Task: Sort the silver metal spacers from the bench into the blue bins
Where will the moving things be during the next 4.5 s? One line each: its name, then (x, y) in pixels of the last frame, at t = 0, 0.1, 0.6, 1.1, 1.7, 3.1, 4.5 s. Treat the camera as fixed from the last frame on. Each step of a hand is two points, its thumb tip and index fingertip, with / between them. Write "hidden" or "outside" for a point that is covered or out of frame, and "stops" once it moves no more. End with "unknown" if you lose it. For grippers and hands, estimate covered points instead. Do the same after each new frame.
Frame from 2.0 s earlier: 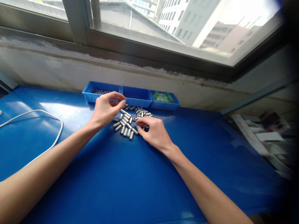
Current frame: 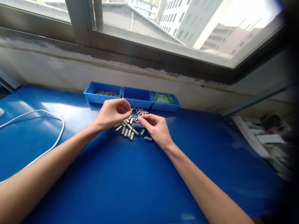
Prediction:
small silver metal spacer: (131, 112) (122, 100) (118, 94) hidden hidden hidden hidden
small silver metal spacer: hidden hidden (136, 121) (140, 115) (142, 114) (121, 96) hidden
small silver metal spacer: hidden hidden hidden hidden hidden (135, 124) (140, 117)
left hand: (132, 112)/(130, 111) (125, 103)/(122, 102) (120, 93)/(119, 96) (131, 103)/(129, 106) (141, 117)/(140, 113) (122, 96)/(122, 95) (141, 120)/(139, 119)
right hand: (138, 119)/(137, 119) (139, 120)/(138, 120) (138, 123)/(134, 120) (141, 116)/(140, 116) (145, 115)/(144, 113) (136, 125)/(134, 127) (141, 117)/(141, 117)

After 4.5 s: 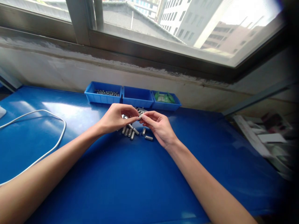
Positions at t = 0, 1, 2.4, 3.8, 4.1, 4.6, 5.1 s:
small silver metal spacer: (141, 116) (112, 91) hidden hidden hidden hidden hidden
left hand: (142, 119)/(140, 118) (115, 89)/(113, 88) (134, 123)/(136, 119) stops
right hand: (142, 116)/(142, 116) (149, 115)/(147, 113) (144, 120)/(141, 117) (147, 117)/(142, 116) (146, 117)/(142, 116) (145, 118)/(141, 117) (145, 111)/(144, 111)

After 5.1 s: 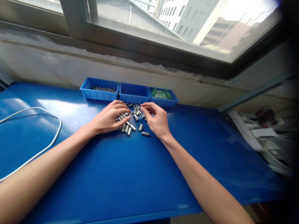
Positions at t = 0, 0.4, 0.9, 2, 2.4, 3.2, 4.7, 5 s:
small silver metal spacer: (141, 107) (143, 108) (141, 109) (115, 89) (113, 89) hidden hidden hidden
small silver metal spacer: hidden hidden hidden hidden (139, 113) (144, 106) (118, 95) (120, 96)
left hand: (131, 118)/(133, 113) (130, 118)/(133, 113) (129, 116)/(132, 110) (118, 88)/(113, 90) (115, 87)/(113, 89) (134, 114)/(135, 109) (120, 93)/(120, 96) (122, 96)/(122, 99)
right hand: (142, 107)/(140, 107) (142, 107)/(144, 108) (140, 109)/(143, 107) (146, 111)/(143, 109) (141, 115)/(137, 114) (146, 105)/(145, 106) (142, 115)/(138, 114) (143, 110)/(139, 109)

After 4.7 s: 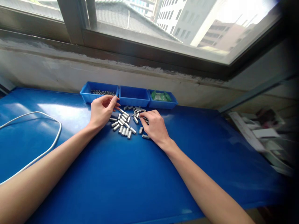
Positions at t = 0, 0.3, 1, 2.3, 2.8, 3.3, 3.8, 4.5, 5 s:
small silver metal spacer: hidden (140, 111) (140, 111) (105, 92) hidden hidden hidden hidden hidden
left hand: (119, 96)/(120, 100) (122, 99)/(122, 102) (133, 115)/(133, 109) (107, 89)/(107, 93) (120, 98)/(120, 102) (120, 98)/(120, 103) (121, 100)/(122, 104) (127, 111)/(128, 110) (128, 113)/(130, 111)
right hand: (142, 118)/(138, 117) (143, 113)/(139, 111) (140, 111)/(142, 108) (141, 111)/(140, 112) (140, 117)/(135, 113) (141, 117)/(134, 112) (142, 111)/(138, 111) (144, 109)/(145, 108) (144, 109)/(146, 108)

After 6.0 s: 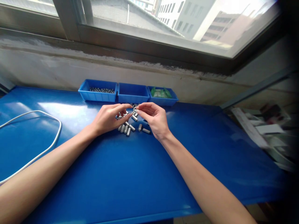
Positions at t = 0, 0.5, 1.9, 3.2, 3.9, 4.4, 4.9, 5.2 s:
small silver metal spacer: (135, 109) (133, 110) (119, 97) hidden hidden hidden hidden hidden
left hand: (131, 116)/(133, 108) (131, 116)/(133, 111) (121, 98)/(120, 101) (124, 103)/(122, 104) stops
right hand: (136, 111)/(139, 107) (134, 110)/(137, 107) (141, 114)/(135, 111) (144, 112)/(140, 113) (143, 113)/(137, 108) (140, 115)/(132, 112) (145, 111)/(139, 108) (139, 110)/(135, 108)

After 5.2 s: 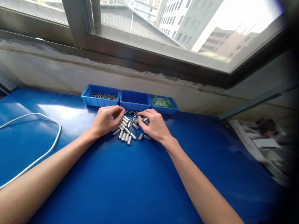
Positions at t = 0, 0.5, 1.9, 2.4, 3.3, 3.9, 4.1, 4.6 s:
small silver metal spacer: hidden hidden (139, 111) (134, 111) (118, 98) (114, 97) hidden hidden
small silver metal spacer: hidden hidden hidden hidden hidden (134, 116) (135, 113) (136, 107)
left hand: (125, 111)/(125, 113) (125, 112)/(125, 113) (125, 111)/(125, 113) (133, 117)/(134, 110) (123, 101)/(117, 99) (117, 96)/(114, 97) (124, 100)/(120, 101) (131, 111)/(129, 107)
right hand: (140, 118)/(136, 116) (138, 122)/(133, 120) (141, 110)/(137, 111) (135, 109)/(136, 108) (135, 111)/(134, 112) (137, 118)/(133, 119) (136, 113)/(135, 114) (136, 107)/(137, 106)

